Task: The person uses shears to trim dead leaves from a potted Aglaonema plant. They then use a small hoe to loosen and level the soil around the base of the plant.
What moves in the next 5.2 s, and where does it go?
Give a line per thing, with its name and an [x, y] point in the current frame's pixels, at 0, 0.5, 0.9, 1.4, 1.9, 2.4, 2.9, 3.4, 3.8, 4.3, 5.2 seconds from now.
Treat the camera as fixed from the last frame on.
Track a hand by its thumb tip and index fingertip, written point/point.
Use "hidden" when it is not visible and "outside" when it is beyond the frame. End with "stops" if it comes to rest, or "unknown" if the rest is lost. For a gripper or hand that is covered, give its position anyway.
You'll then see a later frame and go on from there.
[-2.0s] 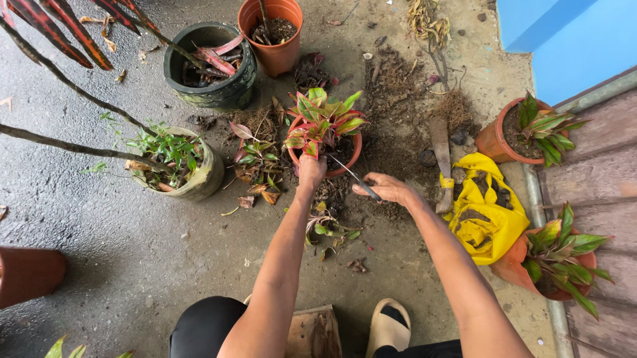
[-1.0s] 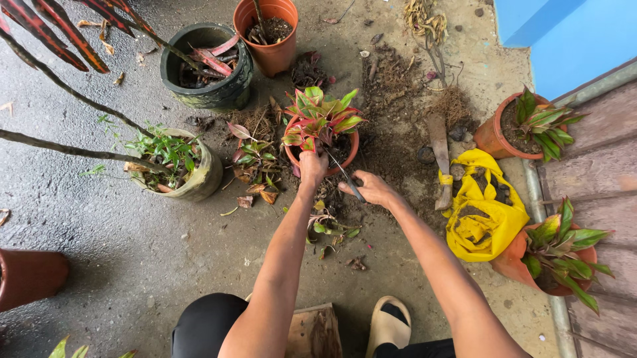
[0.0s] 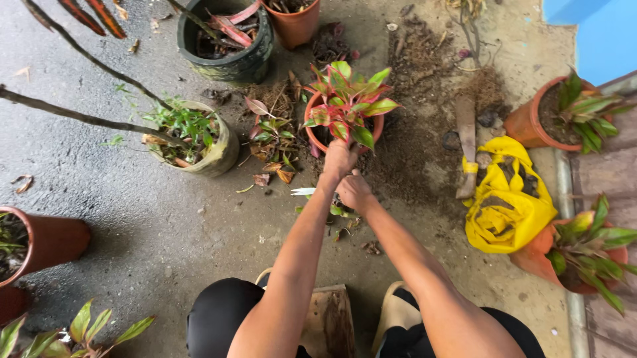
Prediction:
black-handled shears: [313, 191] [310, 190] [283, 135] [403, 167] [403, 143] [390, 128] [380, 131] [379, 143] [395, 149] [403, 164] [378, 153]
leafy plant cutting: [336, 209] [307, 205] [270, 133] [277, 110] stops
left hand: [358, 145]/[358, 139] [361, 145]/[361, 140] [360, 138]/[362, 132] [342, 153]/[336, 143] [354, 165]/[356, 157] [337, 170]/[343, 165] [357, 147]/[353, 137] [353, 137]/[338, 132] [350, 137]/[338, 132] [350, 151]/[344, 143] [404, 153]/[393, 127]
right hand: [345, 191]/[340, 191] [323, 192]/[327, 185] [300, 159]/[299, 141] [422, 178]/[417, 166] [399, 162]/[415, 146] [381, 143]/[397, 136] [367, 136]/[383, 132] [373, 156]/[383, 146] [397, 169]/[403, 154] [407, 180]/[407, 165] [390, 165]/[392, 156]

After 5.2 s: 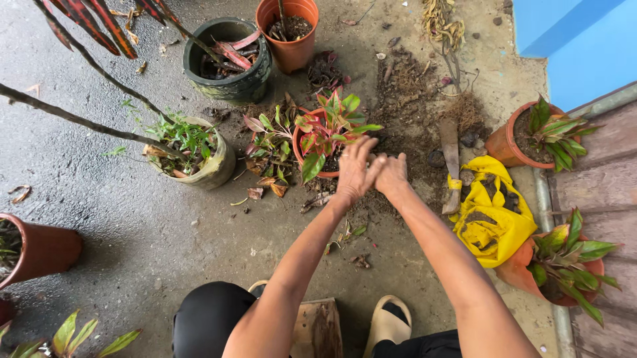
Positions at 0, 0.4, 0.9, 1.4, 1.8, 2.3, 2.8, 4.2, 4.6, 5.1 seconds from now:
black-handled shears: [361, 164] [350, 159] [379, 154] [377, 133] [364, 125] [363, 125] [379, 149] [326, 175] stops
red-and-green Aglaonema in orange pot: [328, 137] [328, 137] [328, 137] [321, 135] [327, 127] stops
left hand: [383, 162]/[372, 139] [406, 191]/[397, 151] [335, 193]/[339, 185] [311, 164]/[299, 164] [303, 149]/[299, 147] [313, 149]/[302, 138] [347, 129]/[345, 118] [304, 163]/[304, 163] [300, 156]/[296, 156] [303, 157]/[301, 158]
right hand: [372, 176]/[374, 167] [364, 168]/[371, 159] [390, 169]/[393, 153] [370, 148]/[384, 139] [355, 134]/[363, 133] [356, 136]/[363, 137] [379, 165]/[389, 154] [320, 186]/[332, 184] stops

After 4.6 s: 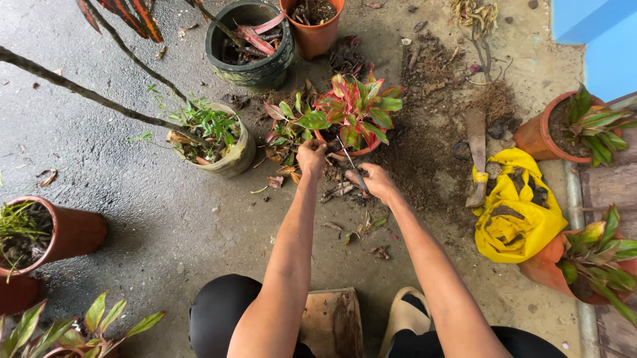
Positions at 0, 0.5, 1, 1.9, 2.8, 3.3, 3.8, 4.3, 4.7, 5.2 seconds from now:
black-handled shears: [351, 164] [350, 165] [345, 166] [346, 168] [376, 162] [442, 166] [452, 188] [462, 196] [468, 182] [461, 204]
left hand: [324, 146]/[321, 146] [328, 147]/[326, 149] [324, 139]/[324, 139] [326, 136]/[323, 134] [344, 136]/[341, 130] [394, 179]/[388, 157] [418, 186]/[406, 151] [432, 173]/[439, 156] [417, 156]/[409, 158] [371, 134]/[372, 134]
right hand: [345, 173]/[355, 172] [343, 175]/[354, 172] [340, 178]/[357, 168] [340, 178]/[354, 169] [389, 182]/[391, 164] [444, 186]/[453, 176] [446, 200]/[457, 196] [454, 212]/[467, 202] [449, 188]/[458, 183] [380, 141]/[380, 138]

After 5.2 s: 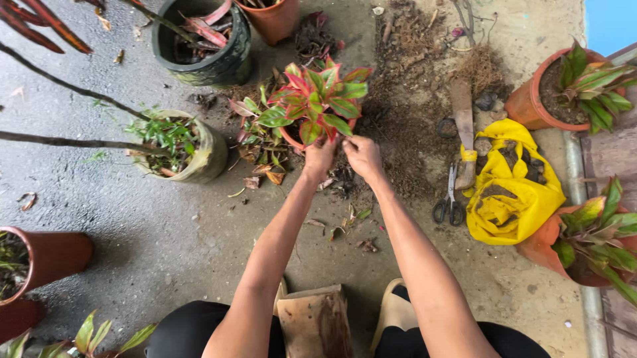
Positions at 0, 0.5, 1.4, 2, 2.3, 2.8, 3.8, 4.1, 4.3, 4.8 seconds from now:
machete-like blade with yellow-wrapped handle: [465, 132] [465, 132] [465, 132] [458, 136] [457, 127] [454, 131] [402, 125] [400, 137] [397, 139] [403, 134]
left hand: [336, 133]/[339, 133] [300, 118]/[299, 114] [340, 135]/[333, 126] [387, 183]/[370, 156] [383, 181]/[367, 154] [330, 172]/[323, 152] [333, 178]/[336, 171] [344, 189]/[337, 184] [364, 204]/[363, 196] [369, 195]/[355, 176]
right hand: [343, 142]/[344, 138] [321, 132]/[318, 127] [372, 137]/[369, 131] [452, 175]/[470, 163] [448, 161]/[459, 140] [450, 159]/[468, 142] [416, 154]/[408, 132] [408, 162]/[407, 160] [400, 171]/[399, 170] [420, 162]/[420, 158]

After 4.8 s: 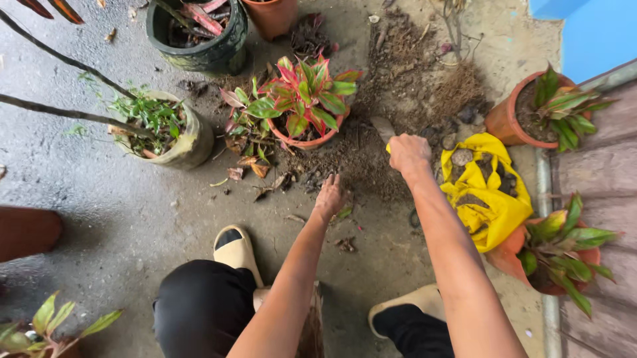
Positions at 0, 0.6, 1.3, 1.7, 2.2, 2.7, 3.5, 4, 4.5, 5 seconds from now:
machete-like blade with yellow-wrapped handle: [386, 134] [380, 121] [382, 112] [420, 100] [420, 101] [422, 99] [425, 85] [418, 71] [428, 114] [406, 163]
left hand: [349, 191]/[338, 171] [314, 174]/[301, 156] [374, 171]/[365, 148] [364, 141]/[352, 122] [362, 114]/[356, 108] [373, 143]/[379, 129] [372, 117]/[360, 97] [382, 108]/[379, 100] [380, 136]/[374, 116] [378, 168]/[368, 141]
right hand: [400, 160]/[400, 156] [394, 144]/[395, 140] [396, 140]/[394, 130] [432, 133]/[438, 120] [424, 131]/[424, 129] [423, 130]/[425, 124] [431, 115]/[431, 111] [414, 90]/[429, 89] [429, 152]/[434, 135] [406, 203]/[416, 194]

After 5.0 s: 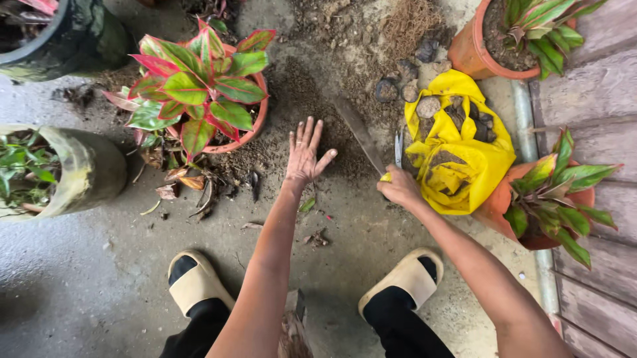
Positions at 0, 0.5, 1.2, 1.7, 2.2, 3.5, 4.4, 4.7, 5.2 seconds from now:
machete-like blade with yellow-wrapped handle: [366, 144] [373, 150] [380, 146] [425, 102] [411, 113] [357, 122] [331, 141] stops
left hand: [335, 155]/[316, 123] [333, 194]/[320, 164] [379, 214]/[390, 195] [366, 131]/[366, 112] [382, 102]/[383, 79] [318, 126]/[314, 117] [300, 129]/[292, 114] [310, 135]/[302, 124] [314, 142]/[312, 135]
right hand: [378, 185]/[387, 169] [376, 189]/[376, 183] [389, 179]/[390, 176] [427, 141]/[430, 138] [418, 150]/[419, 148] [365, 161]/[369, 165] [332, 180]/[334, 184] [339, 178]/[345, 180] [334, 179]/[341, 184]

